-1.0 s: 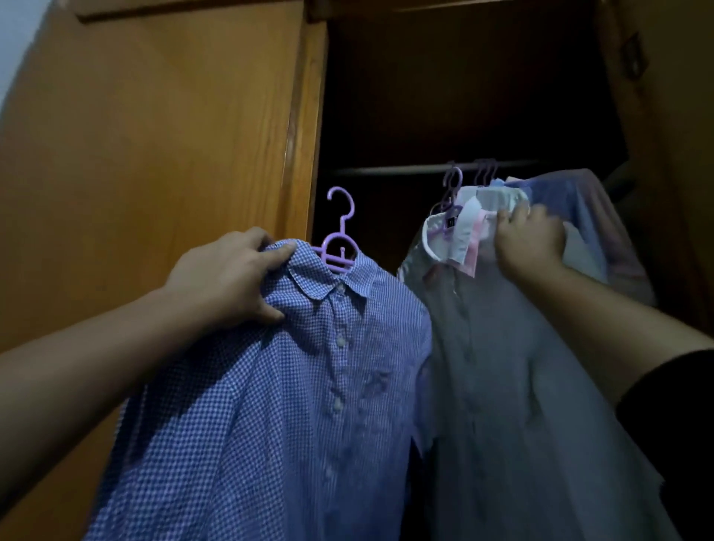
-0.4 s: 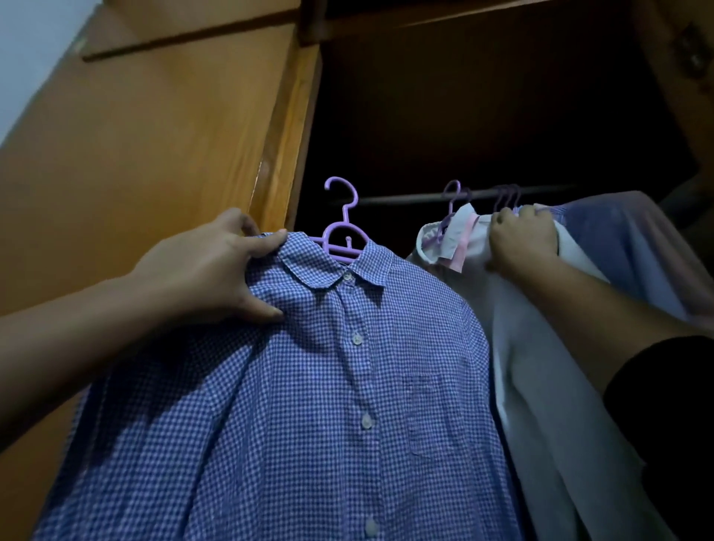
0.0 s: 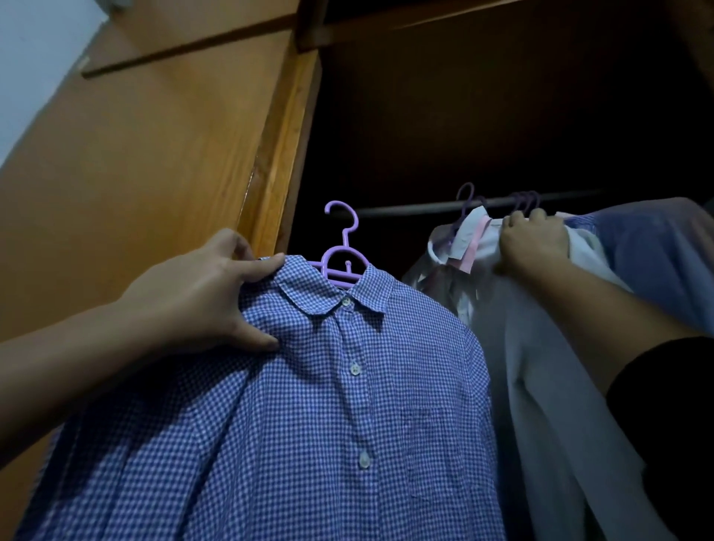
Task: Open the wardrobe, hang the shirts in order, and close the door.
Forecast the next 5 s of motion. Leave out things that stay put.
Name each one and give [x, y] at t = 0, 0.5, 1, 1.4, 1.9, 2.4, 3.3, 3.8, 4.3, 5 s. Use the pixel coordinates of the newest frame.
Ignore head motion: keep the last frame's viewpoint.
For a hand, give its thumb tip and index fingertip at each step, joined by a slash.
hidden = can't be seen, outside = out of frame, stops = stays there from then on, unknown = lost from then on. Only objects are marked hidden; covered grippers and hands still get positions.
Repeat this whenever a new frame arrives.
blue checked shirt on purple hanger: [312, 418] [308, 429] [275, 512] outside outside outside [394, 442] [405, 396] [411, 382] [389, 473]
white shirt on hanger: [558, 390] [549, 403] outside stops
left hand: [284, 355]/[294, 253] [273, 359]/[290, 254] [253, 380]/[266, 269] [229, 420]/[251, 300] [221, 403]/[240, 294] [240, 382]/[209, 283] [247, 401]/[219, 298] [252, 392]/[223, 307] [251, 384]/[222, 306] [248, 393]/[221, 306]
right hand: [501, 255]/[511, 217] [493, 260]/[497, 233] [417, 344]/[428, 284] [420, 433]/[436, 314] [542, 389]/[539, 280] [563, 331]/[573, 231] [444, 267]/[467, 236] [446, 257]/[466, 229] [453, 260]/[469, 243] [431, 292]/[456, 248]

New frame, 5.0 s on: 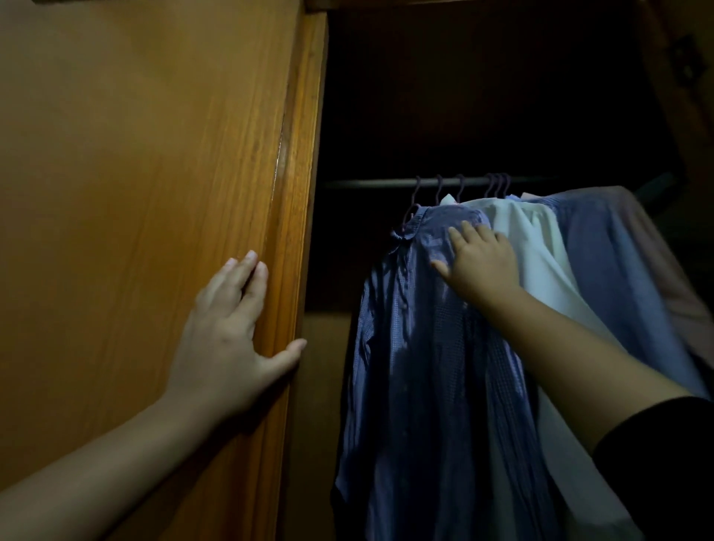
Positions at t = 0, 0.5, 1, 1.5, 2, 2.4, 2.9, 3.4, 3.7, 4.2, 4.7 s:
wooden wardrobe door with sticker: [701, 100] [701, 100] [701, 100] [701, 100] hidden hidden outside outside outside [580, 481] [597, 525]
left hand: [303, 341]/[261, 267] [370, 423]/[337, 326] unknown
right hand: [433, 258]/[454, 221] [492, 364]/[522, 304] unknown

